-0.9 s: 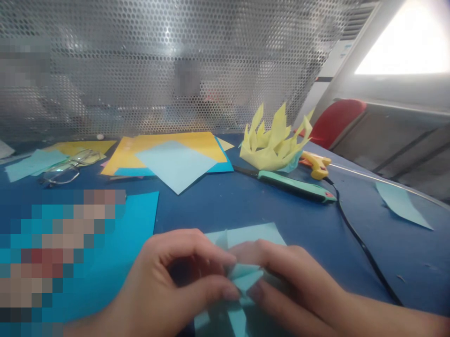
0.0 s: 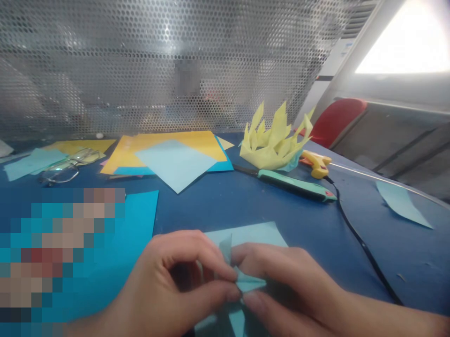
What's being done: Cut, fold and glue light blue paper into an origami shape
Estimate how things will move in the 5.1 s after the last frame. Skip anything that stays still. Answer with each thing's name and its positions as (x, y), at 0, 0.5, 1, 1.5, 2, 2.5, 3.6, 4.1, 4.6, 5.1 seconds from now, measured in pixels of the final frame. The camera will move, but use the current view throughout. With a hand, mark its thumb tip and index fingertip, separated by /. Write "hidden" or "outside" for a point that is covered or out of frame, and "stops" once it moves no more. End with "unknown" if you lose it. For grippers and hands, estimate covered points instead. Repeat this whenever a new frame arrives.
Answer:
folded light blue origami piece: (240, 282) (240, 282) (241, 287) (240, 281) (235, 264) (233, 265) (233, 254) (235, 258) (234, 263) (233, 264)
left hand: (242, 289)/(234, 285) (239, 291)/(239, 286) (254, 292)/(242, 282) (239, 282)/(231, 289) (231, 262)/(230, 267) (227, 264)/(228, 271) (214, 251)/(214, 252) (218, 258)/(224, 266) (213, 256)/(213, 274) (216, 257)/(222, 270)
right hand: (240, 287)/(242, 304) (238, 279)/(239, 299) (242, 291)/(255, 323) (241, 280)/(240, 306) (236, 260)/(236, 267) (234, 260)/(236, 273) (234, 235)/(229, 211) (225, 250)/(222, 229) (224, 264)/(221, 235) (224, 259)/(215, 239)

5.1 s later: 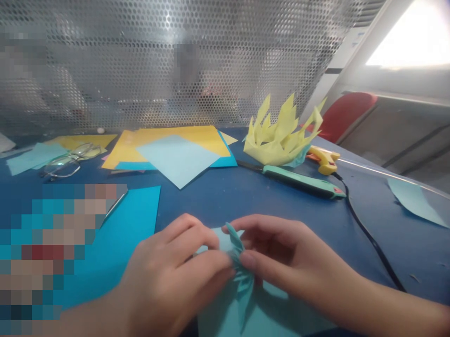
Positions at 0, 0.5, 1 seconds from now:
left hand: (220, 255)/(227, 269) (211, 250)/(228, 263) (210, 247)/(218, 268)

